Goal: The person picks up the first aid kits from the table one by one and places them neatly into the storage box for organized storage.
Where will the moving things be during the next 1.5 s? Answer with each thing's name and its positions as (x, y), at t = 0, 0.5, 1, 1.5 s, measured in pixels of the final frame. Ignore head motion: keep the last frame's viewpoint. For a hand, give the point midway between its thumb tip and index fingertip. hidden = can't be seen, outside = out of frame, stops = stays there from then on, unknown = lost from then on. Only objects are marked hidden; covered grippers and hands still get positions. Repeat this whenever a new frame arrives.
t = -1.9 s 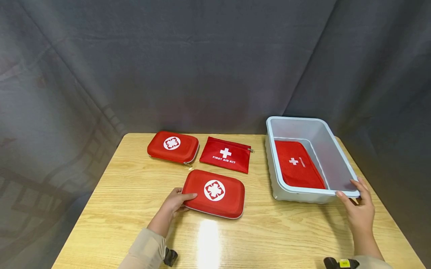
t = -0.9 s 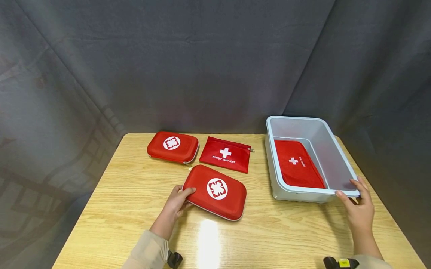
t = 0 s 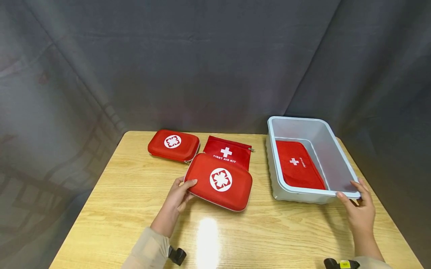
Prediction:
large red hard-shell first aid case: (220, 181) (224, 172) (229, 160) (239, 154)
left hand: (193, 181) (197, 173) (202, 162) (212, 154)

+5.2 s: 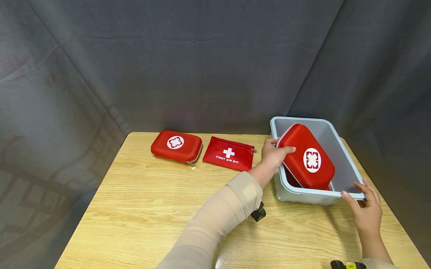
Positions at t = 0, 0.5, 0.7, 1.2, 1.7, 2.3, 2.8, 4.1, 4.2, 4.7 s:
large red hard-shell first aid case: (307, 158) (310, 160) (310, 160) (311, 162) (312, 164) (315, 164) (315, 163) (307, 162) stops
left hand: (292, 145) (299, 147) (300, 148) (303, 150) (305, 150) (306, 152) (307, 154) (299, 157) (298, 158) (295, 162)

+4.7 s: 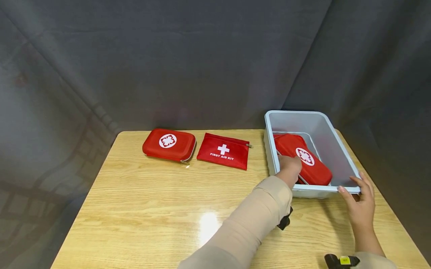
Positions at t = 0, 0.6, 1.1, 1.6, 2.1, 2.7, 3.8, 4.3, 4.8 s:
left hand: (291, 157) (300, 155) (302, 153) (278, 156) (253, 159) (226, 162) (205, 158) (203, 156) (203, 155)

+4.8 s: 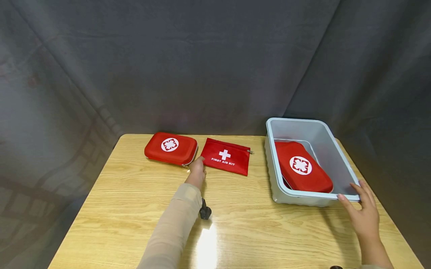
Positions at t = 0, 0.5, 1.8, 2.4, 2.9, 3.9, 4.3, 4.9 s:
flat red FIRST AID KIT zipper pouch: (225, 156) (225, 156) (226, 154) (227, 154) (225, 155) (231, 142) (237, 140) (253, 143)
left hand: (204, 160) (204, 159) (207, 157) (209, 154) (205, 155) (208, 143) (215, 140) (230, 139)

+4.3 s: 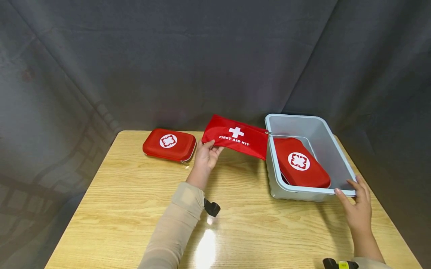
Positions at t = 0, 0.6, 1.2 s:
flat red FIRST AID KIT zipper pouch: (236, 136) (252, 139) (268, 141)
left hand: (214, 137) (229, 135) (248, 131)

